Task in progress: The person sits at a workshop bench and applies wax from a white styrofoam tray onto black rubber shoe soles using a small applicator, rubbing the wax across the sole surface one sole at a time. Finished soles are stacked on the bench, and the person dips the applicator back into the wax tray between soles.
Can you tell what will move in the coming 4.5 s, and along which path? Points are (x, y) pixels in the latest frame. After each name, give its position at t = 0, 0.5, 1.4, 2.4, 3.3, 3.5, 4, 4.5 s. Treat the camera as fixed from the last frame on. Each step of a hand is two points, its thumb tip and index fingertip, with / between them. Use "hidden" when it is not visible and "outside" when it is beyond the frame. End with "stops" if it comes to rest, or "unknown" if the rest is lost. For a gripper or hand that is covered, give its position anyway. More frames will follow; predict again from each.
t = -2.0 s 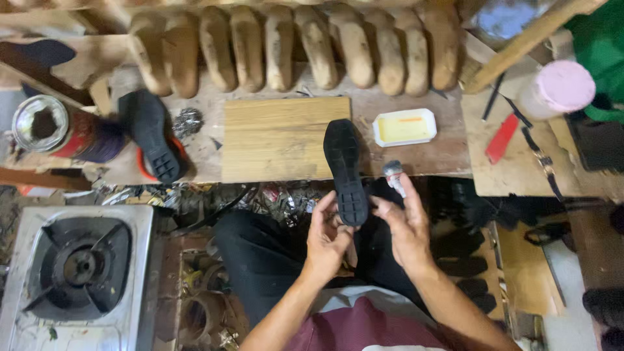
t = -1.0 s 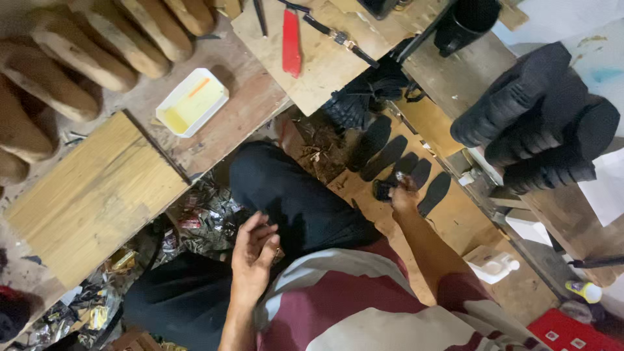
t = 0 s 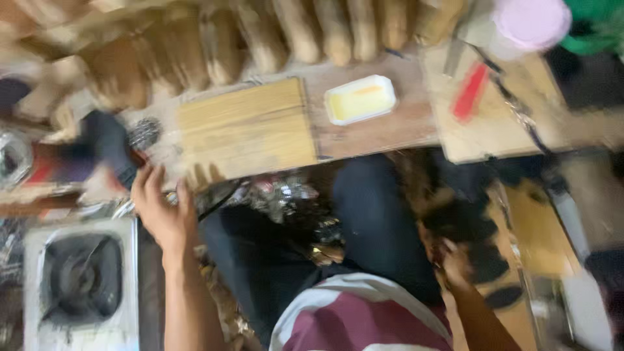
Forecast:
small white applicator: (460, 222) (452, 199) (376, 93) (382, 92) (298, 103) (310, 77) (291, 85) (311, 88)
black rubber shoe sole: (112, 146) (117, 145) (279, 126) (280, 126) (276, 129) (277, 129) (275, 135) (276, 129)
left hand: (185, 182)/(162, 168) (148, 169)/(132, 166) (270, 177)/(248, 148) (272, 180)/(252, 152) (279, 181)/(257, 152) stops
right hand: (432, 231)/(433, 231) (445, 197)/(461, 180) (377, 95)/(380, 83) (383, 96)/(381, 86) (293, 105)/(294, 94) (298, 72)/(305, 66) (284, 87)/(283, 81) (301, 90)/(301, 83)

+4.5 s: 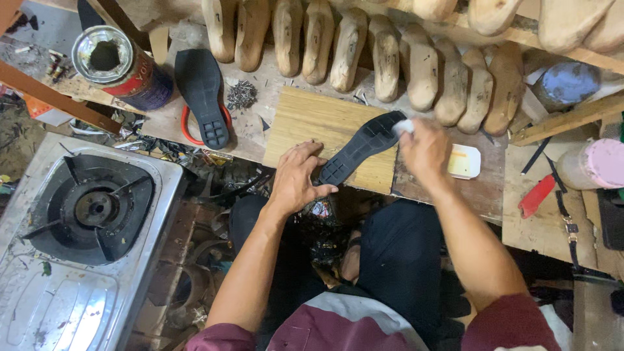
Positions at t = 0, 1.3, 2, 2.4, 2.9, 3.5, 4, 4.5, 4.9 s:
small white applicator: (403, 128) (351, 144) (332, 171) (359, 162) (358, 150) (385, 131) (407, 125) (373, 121) (370, 176)
black rubber shoe sole: (359, 148) (370, 140) (370, 139) (370, 140) (370, 140) (367, 142) (352, 154) (347, 164) (353, 168)
left hand: (335, 193)/(324, 158) (330, 179)/(323, 141) (317, 176)/(320, 134) (324, 172)/(319, 135) (324, 172)/(316, 131) (324, 172)/(317, 131) (326, 192)/(319, 160) (313, 204)/(303, 180) (321, 212)/(314, 183)
right hand: (394, 125)/(396, 119) (346, 148)/(350, 143) (346, 178)/(334, 173) (366, 168)/(359, 164) (361, 155)/(360, 147) (385, 130)/(383, 119) (398, 120)/(407, 115) (370, 118)/(370, 110) (373, 179)/(371, 169)

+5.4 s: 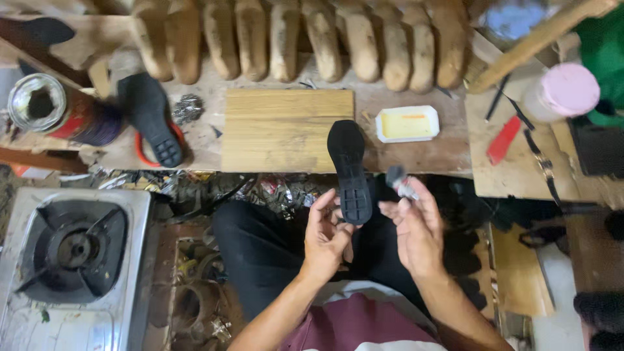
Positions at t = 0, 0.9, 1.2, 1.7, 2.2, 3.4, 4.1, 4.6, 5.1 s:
small white applicator: (402, 183) (471, 300) (465, 320) hidden hidden (418, 123) (411, 120) (416, 119) (337, 110)
black rubber shoe sole: (349, 171) (460, 300) (468, 307) (469, 307) hidden hidden hidden hidden hidden
black rubber shoe sole: (150, 119) (150, 119) (150, 119) (150, 119) (150, 119) (306, 129) (307, 129) stops
left hand: (351, 228)/(334, 192) (301, 134)/(299, 117) (301, 135)/(298, 125) (294, 139)/(296, 128) (205, 138)/(183, 116) (284, 170)/(276, 145) (281, 179)/(267, 147) (286, 181)/(272, 150) (290, 186)/(279, 150)
right hand: (404, 207)/(410, 182) (460, 293)/(471, 287) (462, 310)/(483, 313) (418, 295)/(428, 287) (421, 287)/(432, 270) (416, 128)/(423, 119) (409, 123)/(411, 116) (417, 123)/(418, 114) (330, 113)/(333, 102)

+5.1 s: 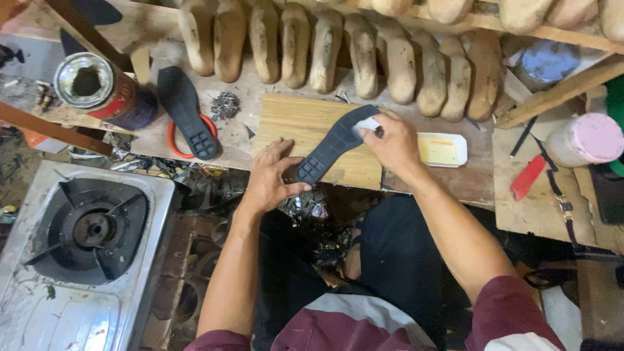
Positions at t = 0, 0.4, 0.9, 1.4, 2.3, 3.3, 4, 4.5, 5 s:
small white applicator: (367, 126) (376, 101) (382, 112) (355, 127) (322, 144) (332, 160) (353, 139) (347, 125) (345, 188)
black rubber shoe sole: (335, 145) (336, 144) (338, 144) (342, 138) (346, 136) (345, 137) (338, 148) (335, 166) (341, 169)
left hand: (309, 193)/(303, 156) (313, 191)/(306, 156) (312, 191)/(306, 158) (318, 182)/(304, 151) (308, 178)/(298, 138) (306, 172)/(295, 134) (318, 188)/(307, 156) (308, 208)/(295, 184) (317, 219)/(308, 190)
right hand: (360, 128)/(363, 118) (365, 95)/(370, 88) (373, 109)/(387, 111) (349, 127)/(348, 116) (318, 150)/(320, 145) (338, 166)/(331, 161) (348, 140)/(356, 133) (345, 121)/(347, 116) (351, 186)/(349, 177)

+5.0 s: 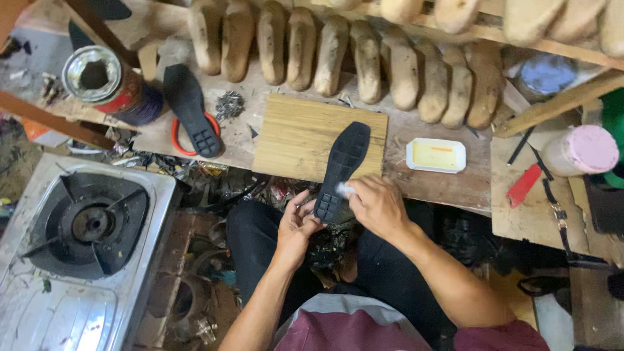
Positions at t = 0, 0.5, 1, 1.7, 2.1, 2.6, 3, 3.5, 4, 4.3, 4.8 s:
small white applicator: (345, 190) (425, 216) (483, 310) outside outside (458, 346) (458, 315) (457, 276) (472, 196) (440, 153) (432, 152)
black rubber shoe sole: (341, 172) (373, 203) (448, 282) outside outside (457, 349) hidden hidden hidden hidden hidden
black rubber shoe sole: (191, 110) (191, 110) (191, 110) (191, 110) (191, 110) (191, 110) (191, 110) (186, 104) (329, 130) (336, 148) (337, 147)
left hand: (316, 221)/(308, 192) (363, 259)/(355, 217) (345, 198)/(347, 167) (322, 152)/(314, 132) (320, 151)/(313, 129) (325, 154)/(318, 134) (246, 127)/(229, 107) (212, 135)/(199, 122) (296, 176)/(294, 162) (304, 188)/(299, 154) (305, 190)/(296, 157)
right hand: (351, 189)/(349, 179) (407, 247)/(427, 220) (452, 332)/(494, 311) outside outside (427, 339)/(418, 322) (428, 327)/(427, 320) (453, 265)/(456, 266) (469, 201)/(475, 191) (436, 153)/(447, 143) (430, 153)/(439, 145)

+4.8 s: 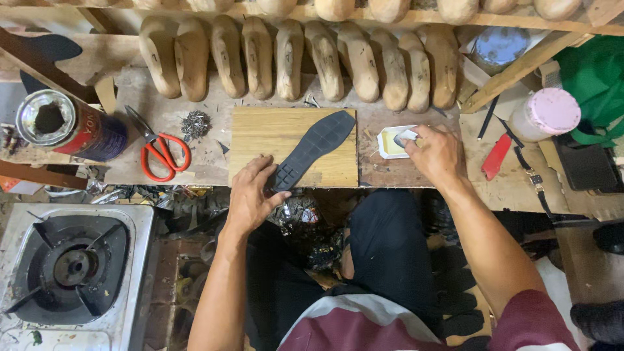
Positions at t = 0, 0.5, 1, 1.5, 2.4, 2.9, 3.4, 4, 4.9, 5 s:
small white applicator: (406, 138) (408, 139) (417, 136) (335, 135) (342, 97) (339, 129) (336, 111) (298, 162) (305, 169) (301, 180)
left hand: (287, 197)/(273, 165) (293, 199)/(278, 166) (290, 201)/(279, 168) (295, 201)/(283, 168) (299, 201)/(286, 168) (300, 198)/(286, 168) (292, 190)/(281, 160) (294, 188)/(278, 153) (292, 186)/(272, 147) (290, 188)/(272, 148)
right hand: (404, 140)/(411, 130) (407, 141)/(413, 133) (421, 140)/(424, 132) (331, 134)/(336, 124) (328, 91)/(331, 84) (332, 126)/(340, 122) (322, 111)/(332, 110) (294, 159)/(295, 153) (310, 171)/(303, 168) (308, 175)/(302, 170)

